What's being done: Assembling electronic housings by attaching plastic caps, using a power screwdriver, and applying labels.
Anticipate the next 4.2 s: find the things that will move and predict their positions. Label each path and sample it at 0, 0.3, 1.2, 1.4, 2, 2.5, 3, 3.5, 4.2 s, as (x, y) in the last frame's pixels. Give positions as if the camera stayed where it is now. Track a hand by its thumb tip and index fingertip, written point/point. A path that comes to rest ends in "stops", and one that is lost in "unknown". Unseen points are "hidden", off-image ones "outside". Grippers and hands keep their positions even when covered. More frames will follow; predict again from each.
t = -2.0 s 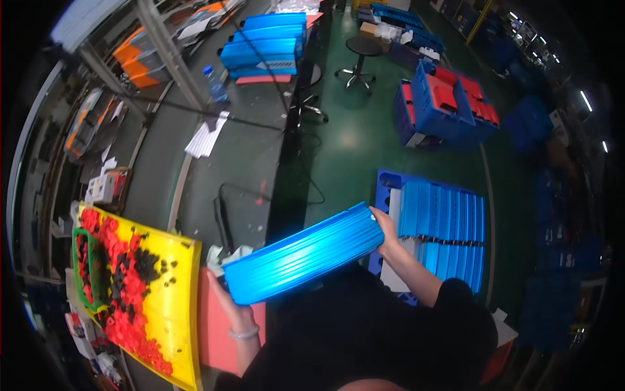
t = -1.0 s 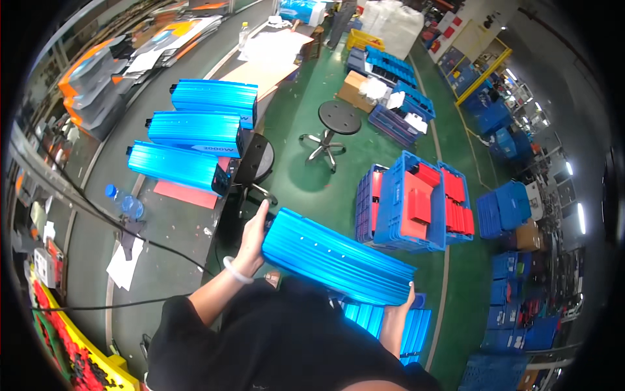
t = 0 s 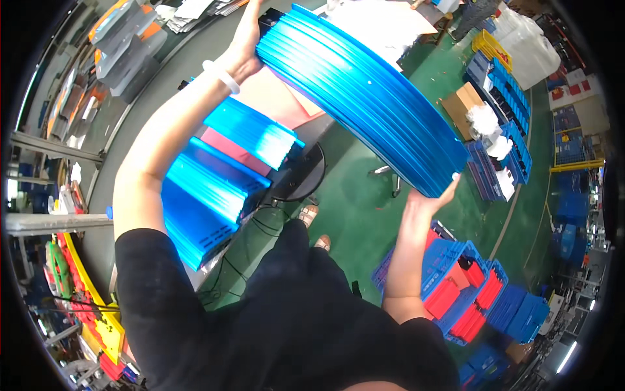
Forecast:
blue ribbed aluminium housing: (361, 98) (309, 69) (277, 91) (271, 96) (269, 77) (269, 77) (269, 77) (269, 77) hidden
left hand: outside/(295, 9) (233, 7)/(254, 25) (224, 44)/(238, 58) (222, 46)/(222, 62) (261, 73)/(265, 61) (284, 286)/(280, 278) (285, 337)/(288, 335) (271, 366)/(266, 365) (220, 382)/(224, 380)
right hand: (460, 170)/(452, 155) (402, 114)/(390, 112) (349, 123)/(340, 123) (339, 118)/(329, 122) (360, 193)/(360, 192) (357, 262)/(360, 261) (302, 266)/(302, 258) (248, 314)/(246, 308) (189, 345)/(189, 340)

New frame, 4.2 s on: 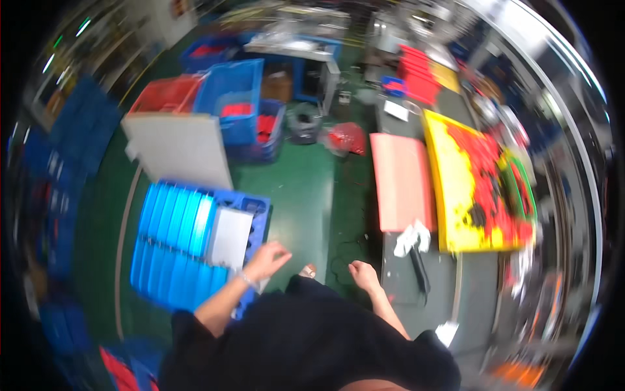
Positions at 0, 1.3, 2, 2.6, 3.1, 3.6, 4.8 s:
blue housing with twin-fan black end panel: (204, 225) (204, 225) (204, 225) (208, 229) (206, 233) (215, 230) (251, 174)
left hand: (288, 256)/(284, 255) (224, 265)/(223, 268) (201, 223)/(198, 224) (200, 223)/(199, 224) (194, 224)/(194, 224) (203, 220)/(204, 222) (212, 162)/(222, 159)
right hand: (349, 265)/(351, 267) (302, 185)/(305, 190) (282, 221)/(287, 224) (279, 225)/(282, 229) (251, 220)/(253, 225) (249, 226)/(250, 230) (293, 140)/(287, 144)

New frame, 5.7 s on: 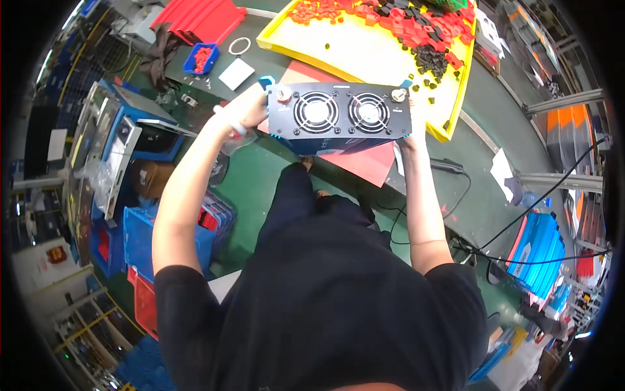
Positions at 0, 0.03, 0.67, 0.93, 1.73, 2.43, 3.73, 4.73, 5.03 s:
blue housing with twin-fan black end panel: (339, 115) (339, 112) (347, 80) (349, 84) (335, 63) (340, 62) stops
red plastic terminal cap: hidden hidden hidden hidden (412, 44) (403, 53) hidden (390, 64) (391, 64)
left hand: (279, 110)/(289, 98) (285, 104)/(295, 93) (303, 63)/(308, 62) (304, 66)/(322, 58) (295, 48)/(306, 46) (309, 34)/(312, 32) (350, 34)/(347, 29) (334, 33)/(343, 25) (346, 34)/(358, 29)
right hand: (398, 93)/(387, 91) (402, 93)/(391, 90) (418, 84)/(407, 82) (417, 87)/(405, 86) (404, 40)/(410, 41) (398, 53)/(407, 46) (373, 44)/(382, 35) (353, 56)/(357, 59) (390, 69)/(395, 59)

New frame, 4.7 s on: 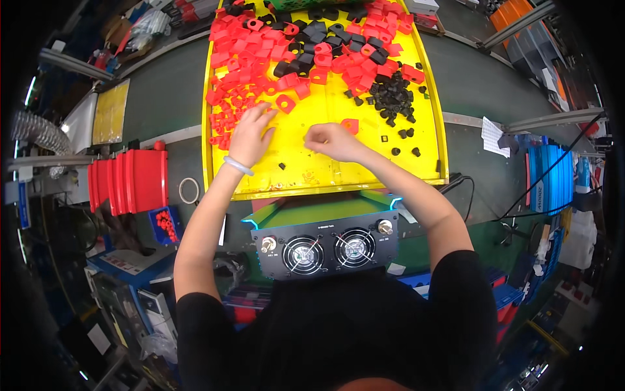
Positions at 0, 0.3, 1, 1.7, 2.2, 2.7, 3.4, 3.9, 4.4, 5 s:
red plastic terminal cap: (350, 126) (352, 127) (338, 127) (306, 125) (303, 127) stops
red plastic terminal cap: (285, 103) (290, 102) (285, 127) (283, 127) (288, 132) (279, 135) stops
small red plastic insert: hidden hidden hidden hidden hidden hidden (293, 115) (310, 123) (306, 126) (301, 129)
left hand: (270, 127)/(273, 111) (280, 113)/(290, 99) (279, 113)/(289, 119) (291, 132)/(281, 118) (290, 138)/(292, 120) (239, 111)/(238, 102) (289, 118)/(290, 111) (234, 121)/(232, 115) (243, 117)/(242, 110) (238, 118)/(234, 110)
right hand: (308, 144)/(312, 142) (353, 130)/(351, 114) (342, 140)/(331, 118) (316, 132)/(312, 114) (309, 137)/(304, 119) (334, 125)/(334, 114) (310, 126)/(306, 110) (314, 129)/(314, 120) (309, 128)/(310, 122) (343, 83)/(344, 78)

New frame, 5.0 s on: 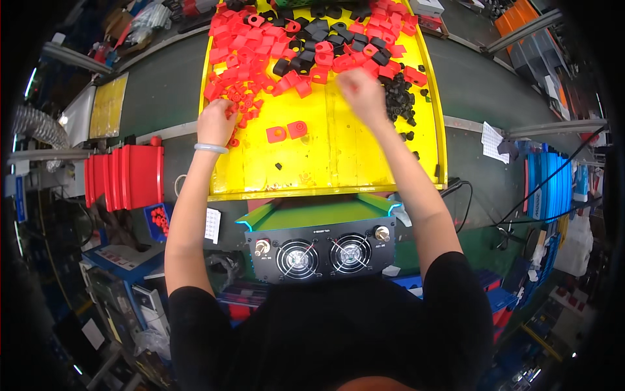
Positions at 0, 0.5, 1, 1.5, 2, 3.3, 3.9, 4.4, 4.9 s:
black plastic terminal cap: hidden (385, 52) (367, 86) (346, 129) (352, 131) stops
black plastic terminal cap: hidden hidden hidden hidden (394, 49) (393, 45) (374, 148) (366, 147) (360, 150)
small red plastic insert: (232, 108) (274, 132) (276, 132) hidden hidden hidden hidden hidden hidden
left hand: (236, 114)/(232, 106) (278, 139)/(275, 129) (280, 139)/(278, 128) (280, 137)/(278, 129) (277, 141)/(276, 130) (292, 138)/(290, 117) (290, 139)/(290, 118) (287, 140)/(289, 117) (283, 137)/(283, 115)
right hand: (344, 82)/(345, 78) (375, 55)/(384, 50) (370, 86)/(368, 79) (350, 128)/(354, 128) (369, 122)/(375, 119) (386, 53)/(395, 42) (366, 152)/(379, 143) (369, 156)/(364, 140) (412, 140)/(410, 132)

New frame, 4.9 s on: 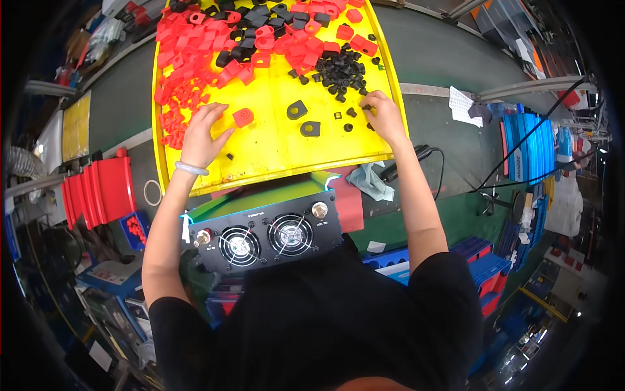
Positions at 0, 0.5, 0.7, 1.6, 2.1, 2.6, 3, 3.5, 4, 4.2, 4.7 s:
red plastic terminal cap: (243, 117) (243, 117) (243, 117) (243, 117) (243, 117) (243, 117) (241, 120) (177, 162) (170, 231) (187, 235) (195, 235)
black plastic terminal cap: (311, 129) (311, 129) (311, 129) (311, 129) (311, 129) (312, 130) (313, 130) (330, 121) (345, 113) (339, 151) (328, 178)
small black plastic insert: (367, 107) (347, 100) (319, 99) (293, 109) (293, 109) (293, 109) hidden hidden hidden hidden hidden
small black plastic insert: (371, 126) hidden hidden (371, 125) (315, 126) (307, 129) hidden hidden hidden hidden hidden
right hand: (367, 111)/(363, 103) (344, 110)/(345, 97) (320, 108)/(319, 94) (368, 129)/(368, 119) (318, 132)/(322, 123) (312, 137)/(317, 125) (312, 137)/(312, 124) (323, 127)/(324, 115) (346, 122)/(347, 99) (340, 163)/(341, 138) (333, 193)/(325, 175)

